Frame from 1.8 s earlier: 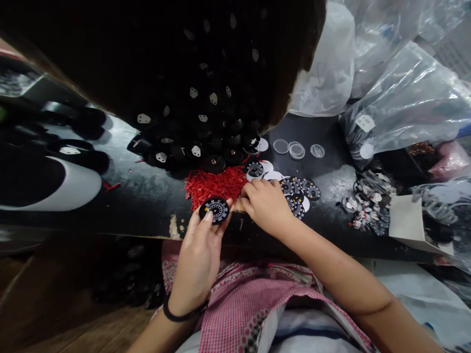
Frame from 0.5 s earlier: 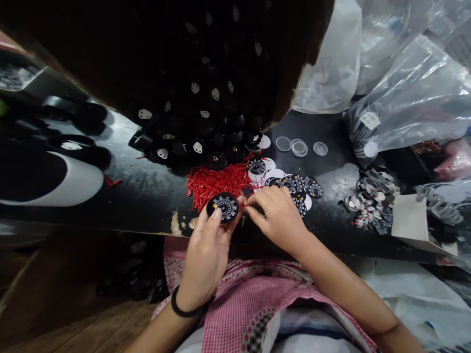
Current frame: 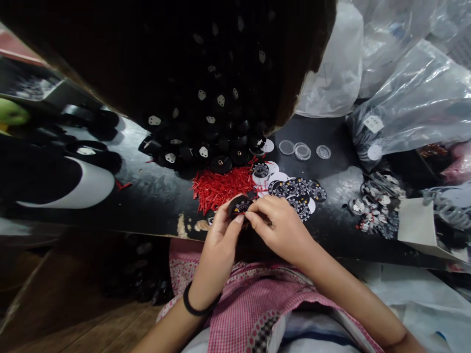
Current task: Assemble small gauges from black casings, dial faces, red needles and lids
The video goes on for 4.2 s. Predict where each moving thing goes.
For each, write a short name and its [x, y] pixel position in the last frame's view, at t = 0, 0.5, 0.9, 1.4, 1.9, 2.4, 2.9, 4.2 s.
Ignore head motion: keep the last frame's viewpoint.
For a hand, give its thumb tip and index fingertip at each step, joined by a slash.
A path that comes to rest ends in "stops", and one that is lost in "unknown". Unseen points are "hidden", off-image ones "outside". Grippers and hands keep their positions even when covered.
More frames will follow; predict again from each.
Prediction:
black gauge casing with dial: [240, 206] [237, 212] [241, 207] [251, 205] [253, 204] [255, 217] hidden hidden
black gauge casing: [169, 158] [169, 158] [169, 158] [169, 158] [169, 158] [169, 158] [169, 158] [245, 200]
clear round lid: [303, 152] [303, 152] [303, 152] [303, 152] [279, 181] [257, 216] hidden hidden
red gauge needle: [245, 212] [242, 220] [243, 210] [256, 209] [253, 205] hidden hidden hidden
left hand: [241, 212]/[240, 199] [243, 218]/[240, 209] [241, 215]/[241, 199] [246, 213]/[245, 197] [241, 200]/[254, 198] [262, 220]/[262, 201] [147, 258]/[153, 241] [228, 191]/[247, 189]
right hand: [247, 213]/[248, 220] [248, 218]/[253, 231] [250, 215]/[247, 216] [268, 190]/[266, 195] [287, 177]/[279, 164] [258, 191]/[261, 209] [239, 202]/[239, 209] [279, 191]/[270, 190]

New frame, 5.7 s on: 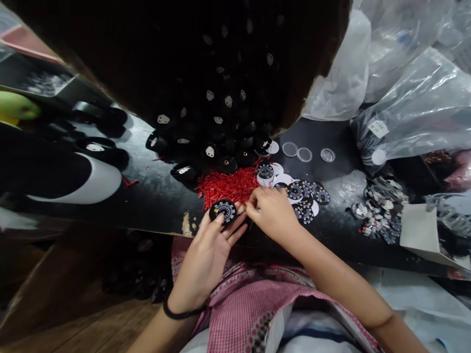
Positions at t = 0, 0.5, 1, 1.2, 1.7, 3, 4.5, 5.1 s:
black gauge casing: [223, 213] [227, 209] [229, 213] [228, 214] [242, 205] [248, 206] [255, 215] [143, 264]
black printed dial face: [224, 212] [229, 209] [232, 213] [231, 214] [245, 205] hidden hidden hidden
clear round lid: [290, 149] [290, 149] [290, 149] [290, 149] [290, 149] [290, 149] [256, 214] [146, 262]
left hand: [226, 211]/[229, 204] [228, 209]/[233, 200] [229, 213]/[231, 202] [227, 214]/[231, 204] [245, 212]/[245, 198] [244, 212]/[246, 199] [260, 219]/[261, 202] [163, 253]/[161, 232]
right hand: [247, 201]/[250, 206] [249, 208]/[252, 206] [248, 207]/[253, 213] [250, 210]/[254, 215] [251, 209]/[252, 216] [253, 209]/[251, 213] [259, 197]/[257, 205] [245, 206]/[245, 213]

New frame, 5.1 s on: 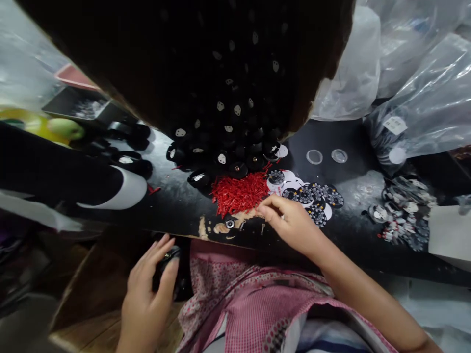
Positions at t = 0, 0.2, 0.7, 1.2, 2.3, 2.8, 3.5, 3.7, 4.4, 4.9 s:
black gauge casing: [200, 179] [200, 179] [242, 229] [250, 220] [266, 216] [271, 228] [238, 211] [235, 212] [252, 213] [253, 214]
black printed dial face: hidden hidden hidden [292, 195] [273, 220] [273, 228] [239, 211] [235, 212] [254, 214] [254, 215]
red gauge needle: hidden hidden hidden hidden hidden hidden [256, 208] [257, 211] [257, 218] [256, 219]
left hand: [182, 255]/[181, 235] [191, 198]/[179, 181] [244, 242]/[241, 215] [242, 216]/[253, 209] [268, 216]/[272, 205] [274, 231]/[274, 215] [239, 212]/[244, 204] [235, 211]/[243, 206] [255, 220]/[254, 207] [256, 220]/[255, 206]
right hand: [256, 211]/[256, 218] [240, 238]/[242, 243] [252, 226]/[262, 235] [293, 198]/[294, 189] [279, 211]/[275, 213] [282, 227]/[272, 214] [258, 209]/[261, 210] [259, 212]/[264, 214] [261, 218]/[264, 225] [262, 222]/[266, 230]

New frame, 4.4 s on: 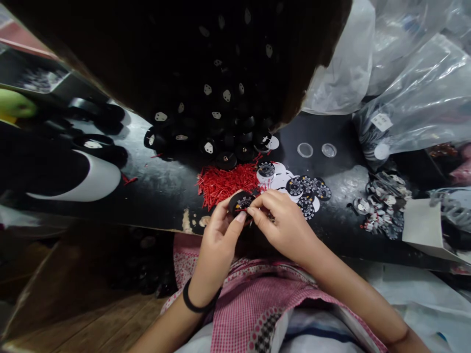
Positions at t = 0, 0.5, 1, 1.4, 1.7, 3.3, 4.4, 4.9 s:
black gauge casing: [241, 205] [242, 206] [243, 204] [254, 209] [255, 206] hidden hidden hidden
black gauge casing: [208, 149] [208, 149] [208, 149] [208, 149] [208, 149] [208, 149] [241, 205] [253, 206]
black printed dial face: [243, 205] [242, 206] [245, 207] [257, 210] [256, 206] hidden hidden hidden
red gauge needle: [245, 210] [244, 210] [247, 205] [256, 210] [256, 207] hidden hidden hidden
left hand: [244, 211]/[243, 198] [244, 211]/[244, 197] [242, 208]/[246, 196] [244, 209]/[246, 195] [244, 204]/[250, 195] [151, 203]/[161, 190] [229, 196]/[246, 192] [251, 207]/[252, 193]
right hand: [249, 209]/[252, 217] [250, 214]/[254, 221] [252, 205]/[252, 209] [300, 154]/[306, 144] [302, 155]/[302, 154] [227, 214]/[229, 220] [262, 212]/[261, 211] [264, 200]/[263, 198]

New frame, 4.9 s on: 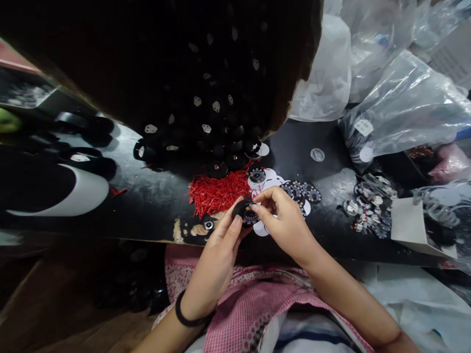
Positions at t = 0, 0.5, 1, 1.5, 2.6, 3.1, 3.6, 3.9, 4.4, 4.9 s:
black gauge casing: [244, 213] [247, 219] [219, 229] [225, 214] [234, 217] [238, 211] [246, 212] [242, 218] [243, 203] [239, 208]
black printed dial face: [249, 212] [249, 220] [238, 217] [227, 213] hidden hidden [247, 213] [243, 218] [244, 203] [239, 208]
clear round lid: [317, 154] [317, 154] [317, 154] [317, 154] [317, 154] [317, 154] [317, 154] [317, 153] [262, 196] [276, 241]
red gauge needle: hidden hidden [251, 207] [242, 210] [239, 224] [241, 222] [242, 221] [243, 220] [243, 203] [239, 208]
left hand: [241, 214]/[243, 199] [249, 221]/[250, 208] [222, 233]/[223, 215] [227, 215]/[232, 208] [238, 223]/[236, 214] [236, 219]/[237, 204] [242, 214]/[246, 207] [239, 216]/[243, 207] [233, 197]/[247, 193] [231, 204]/[241, 202]
right hand: [254, 206]/[253, 204] [252, 216]/[255, 208] [259, 210]/[255, 213] [245, 211]/[246, 215] [245, 223]/[251, 235] [246, 215]/[245, 219] [249, 215]/[250, 217] [315, 154]/[313, 155] [264, 204]/[258, 195] [284, 216]/[275, 213]

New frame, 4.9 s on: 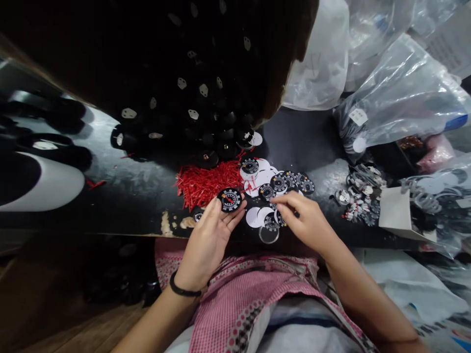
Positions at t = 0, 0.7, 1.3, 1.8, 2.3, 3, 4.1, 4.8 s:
black gauge casing: [230, 200] [245, 212] [222, 227] hidden hidden hidden hidden hidden
black gauge casing: [245, 137] [245, 137] [245, 137] [244, 137] [226, 214] [231, 212] [220, 217] [201, 203]
black printed dial face: hidden hidden hidden hidden [267, 191] [278, 194] [222, 217] [204, 203]
clear round lid: [269, 232] [247, 210] [224, 225] hidden hidden hidden hidden hidden
red gauge needle: hidden hidden hidden hidden hidden hidden [241, 199] [231, 200]
left hand: [221, 197]/[232, 195] [245, 210]/[247, 195] [231, 219]/[233, 203] [124, 251]/[118, 227] [219, 209]/[235, 206] [222, 198]/[238, 198] [225, 219]/[225, 205] [201, 202]/[211, 194]
right hand: [276, 208]/[267, 205] [253, 209]/[240, 194] [219, 192]/[232, 212] [249, 143]/[249, 123] [258, 203]/[256, 184] [267, 192]/[268, 194] [245, 205]/[241, 207] [233, 202]/[238, 208]

